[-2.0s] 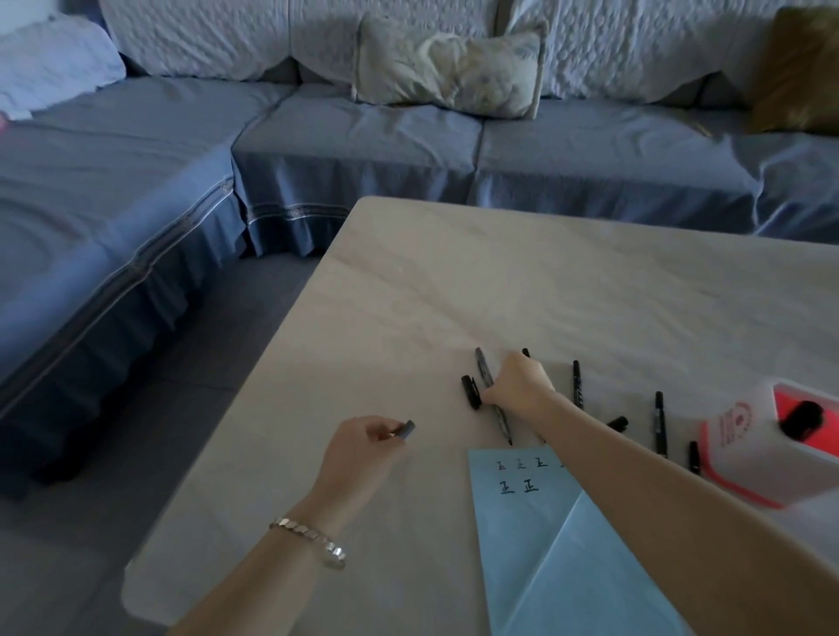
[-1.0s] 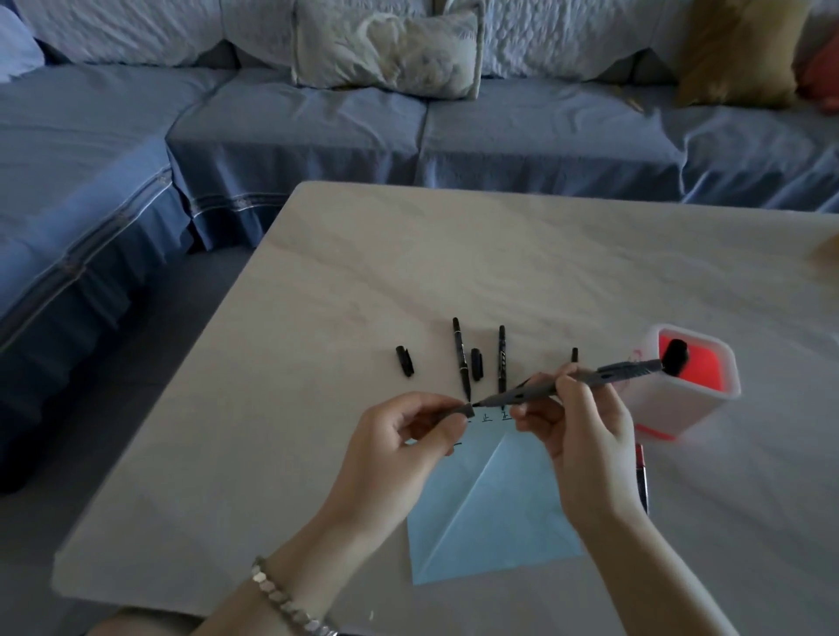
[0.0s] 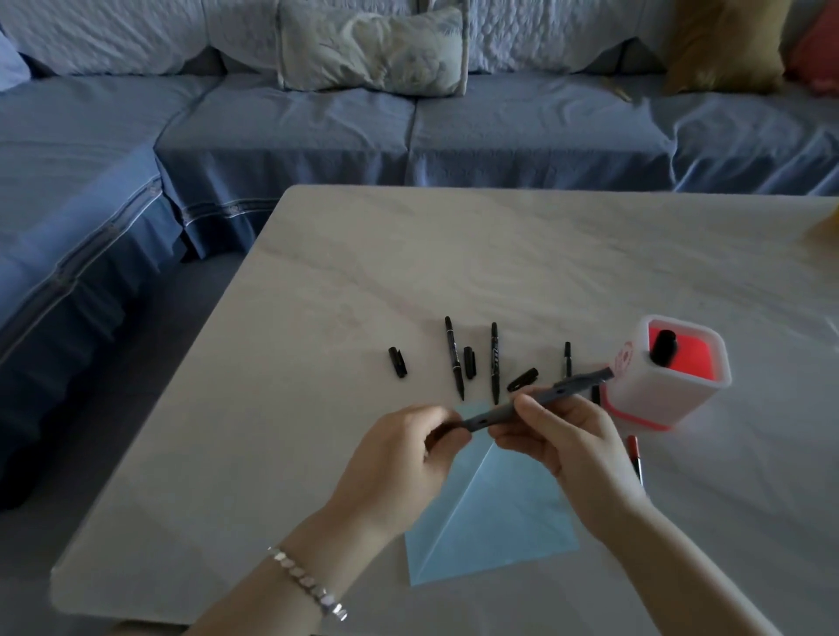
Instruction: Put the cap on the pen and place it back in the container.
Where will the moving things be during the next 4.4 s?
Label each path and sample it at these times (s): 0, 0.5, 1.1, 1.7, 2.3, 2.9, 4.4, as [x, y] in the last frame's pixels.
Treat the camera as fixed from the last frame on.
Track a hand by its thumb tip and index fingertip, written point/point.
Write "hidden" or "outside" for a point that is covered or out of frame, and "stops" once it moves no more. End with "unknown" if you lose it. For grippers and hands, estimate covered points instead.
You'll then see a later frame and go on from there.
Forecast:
gray pen: [540, 397] [722, 329] [724, 353] [726, 375] stops
black pen: [454, 357] [454, 357] [454, 357] [448, 345] [479, 324] [529, 369] [718, 324]
black pen cap: [397, 362] [397, 362] [397, 362] [396, 359] [392, 366] [440, 404] [751, 297]
left hand: [472, 423]/[473, 435] [454, 441]/[466, 450] [417, 411]/[425, 415] [395, 358]/[382, 363] [393, 379]/[389, 379] [448, 408]/[460, 397] [503, 420]/[509, 428]
right hand: [513, 396]/[503, 405] [722, 305]/[701, 331] [609, 293]/[598, 294] [450, 353]/[457, 356] [468, 324]/[465, 336] [493, 372]/[481, 379] [705, 305]/[699, 328]

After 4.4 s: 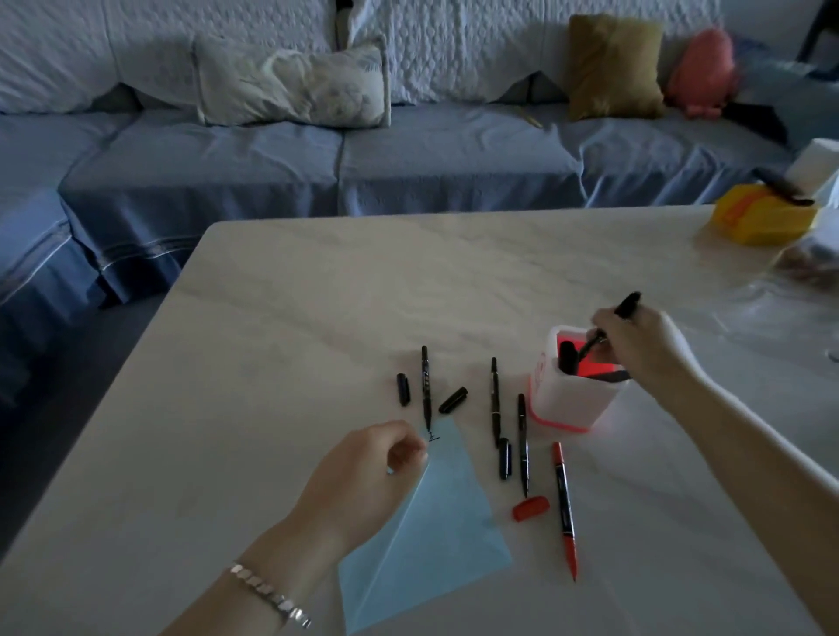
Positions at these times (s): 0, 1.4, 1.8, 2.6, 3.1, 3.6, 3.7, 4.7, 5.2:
black pen: [606, 332] [596, 374] stops
black pen cap: [628, 306] [614, 374] stops
black pen: [426, 388] [453, 360] [462, 348] [478, 371] [452, 399] [451, 416] [446, 419] [595, 342] [587, 353]
black pen cap: [402, 388] [389, 382] [387, 398] [376, 426] [376, 444] [379, 457] [380, 446] [605, 329] [600, 337]
left hand: [422, 447]/[429, 453] [402, 384]/[382, 398] [390, 405]/[385, 410] [390, 433]/[396, 413] [404, 446]/[408, 441] [413, 455]/[415, 460] [405, 444]/[405, 447] [421, 462]/[430, 465] [425, 442]/[431, 446]
right hand: [596, 314]/[594, 336] [448, 357]/[470, 369] [457, 343]/[455, 359] [478, 358]/[467, 368] [450, 402]/[431, 403] [435, 417]/[428, 423] [443, 419]/[436, 437] [575, 340]/[582, 346] [511, 353]/[502, 358]

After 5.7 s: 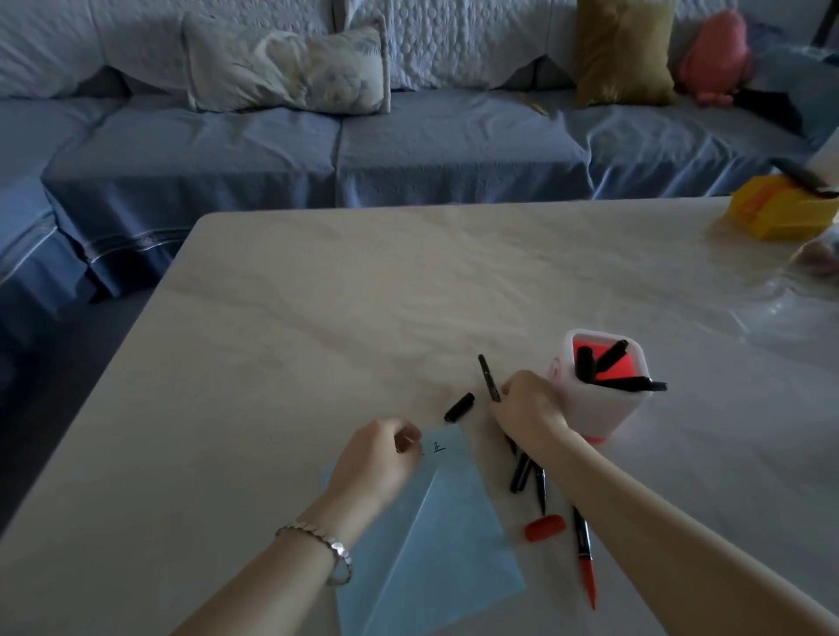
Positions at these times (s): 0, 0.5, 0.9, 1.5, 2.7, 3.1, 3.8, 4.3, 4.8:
black pen: [496, 397] [521, 399] [503, 399] [497, 473] [453, 464] [735, 354] [637, 366] [629, 376] [629, 376]
black pen cap: [459, 408] [465, 409] [387, 434] [383, 509] [407, 480] [813, 361] hidden hidden hidden
black pen: [540, 488] [540, 488] [540, 488] [540, 488] [540, 488] [540, 488] [540, 488] [540, 488] [533, 465]
black pen cap: [520, 473] [520, 473] [520, 473] [520, 473] [520, 473] [520, 473] [520, 473] [506, 460] [419, 492]
left hand: [415, 432]/[421, 427] [464, 406]/[453, 408] [398, 439]/[405, 432] [404, 505]/[421, 493] [442, 460]/[442, 462] [497, 494]/[499, 485] [509, 465]/[504, 458] [500, 468]/[497, 480] [428, 491]/[421, 508]
right hand: [497, 396]/[502, 397] [506, 406]/[503, 405] [485, 390]/[478, 395] [485, 433]/[479, 446] [475, 486]/[468, 453] [697, 344]/[665, 330] [625, 366]/[614, 359] [562, 457]/[571, 478] [526, 449]/[542, 461]

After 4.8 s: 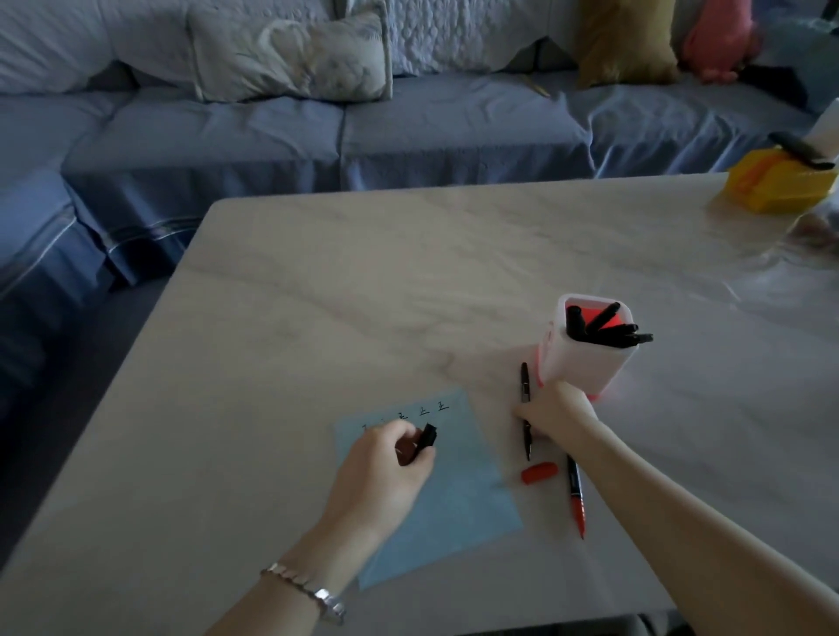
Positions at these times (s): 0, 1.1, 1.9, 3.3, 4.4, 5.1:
black pen: [526, 410] [494, 383] [511, 405] [636, 304] [582, 299] [582, 299]
black pen cap: [423, 441] [423, 426] [459, 444] [661, 293] [587, 287] [587, 287]
red and black pen: [575, 488] [575, 488] [575, 488] [575, 488] [544, 431] [528, 410]
red pen cap: [539, 472] [539, 472] [539, 472] [539, 472] [430, 457] [415, 440]
left hand: [432, 436]/[426, 451] [440, 425]/[458, 415] [454, 448]/[473, 462] [519, 449]/[524, 450] [451, 465]/[447, 458] [439, 448]/[440, 436]
right hand: [523, 408]/[538, 416] [482, 372]/[473, 392] [472, 405]/[468, 426] [638, 286]/[635, 281] [538, 411]/[537, 424] [537, 388]/[529, 394]

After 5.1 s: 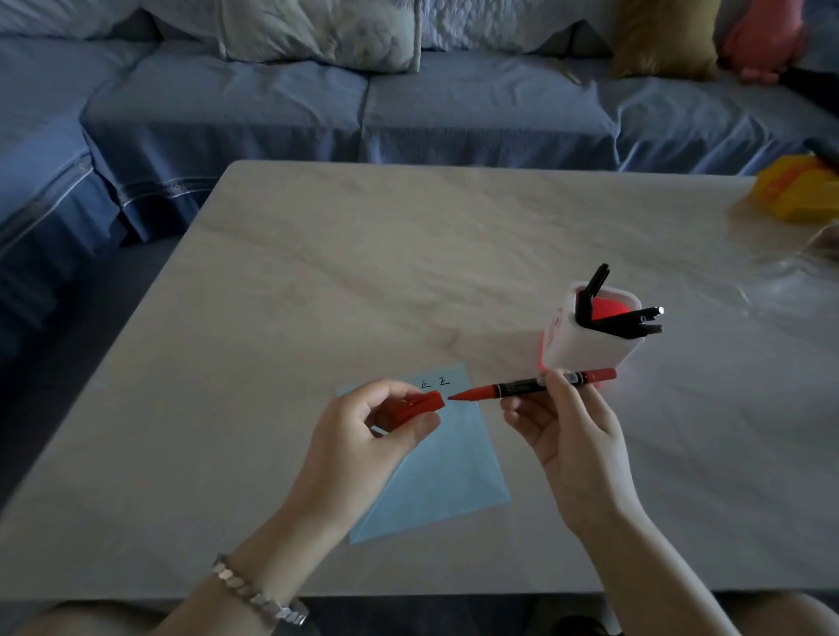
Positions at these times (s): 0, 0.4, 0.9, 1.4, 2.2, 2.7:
red and black pen: [531, 386] [527, 391] [517, 395] [504, 407] [567, 357] [611, 308]
red pen cap: [417, 407] [431, 414] [432, 414] [433, 418] [539, 338] [619, 295]
left hand: [440, 415]/[443, 403] [461, 425]/[463, 404] [453, 417]/[462, 401] [457, 413]/[462, 422] [520, 381]/[531, 376] [466, 389]/[470, 392]
right hand: [541, 367]/[533, 371] [529, 375]/[525, 385] [536, 395]/[513, 390] [512, 400]/[503, 406] [538, 356]/[536, 352] [614, 297]/[607, 268]

